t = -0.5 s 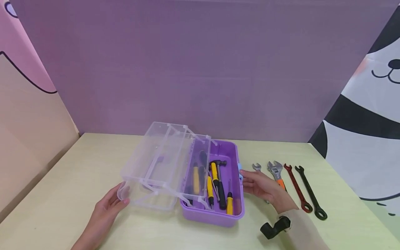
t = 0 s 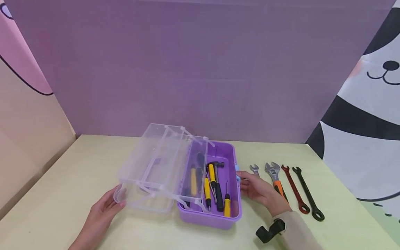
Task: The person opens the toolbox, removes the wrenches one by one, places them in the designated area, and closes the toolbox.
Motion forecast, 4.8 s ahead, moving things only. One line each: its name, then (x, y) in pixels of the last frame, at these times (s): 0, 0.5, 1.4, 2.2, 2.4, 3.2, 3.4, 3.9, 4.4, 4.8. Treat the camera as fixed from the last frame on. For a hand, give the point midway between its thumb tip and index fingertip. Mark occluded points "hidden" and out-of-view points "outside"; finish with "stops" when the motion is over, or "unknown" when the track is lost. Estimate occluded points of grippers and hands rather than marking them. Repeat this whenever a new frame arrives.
purple toolbox with clear lid: (188, 179) (188, 178) (190, 177) (193, 176) (196, 175) (206, 176) stops
left hand: (135, 190) (134, 187) (136, 173) (152, 165) (162, 163) (202, 168) (208, 171) (218, 174) (224, 176) (232, 178)

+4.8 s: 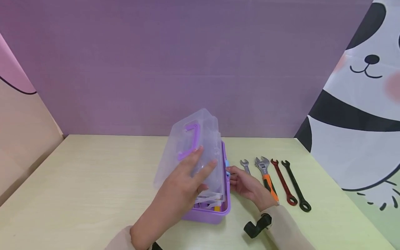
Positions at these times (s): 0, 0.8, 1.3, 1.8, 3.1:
left hand: (219, 173) (229, 182) (228, 188) stops

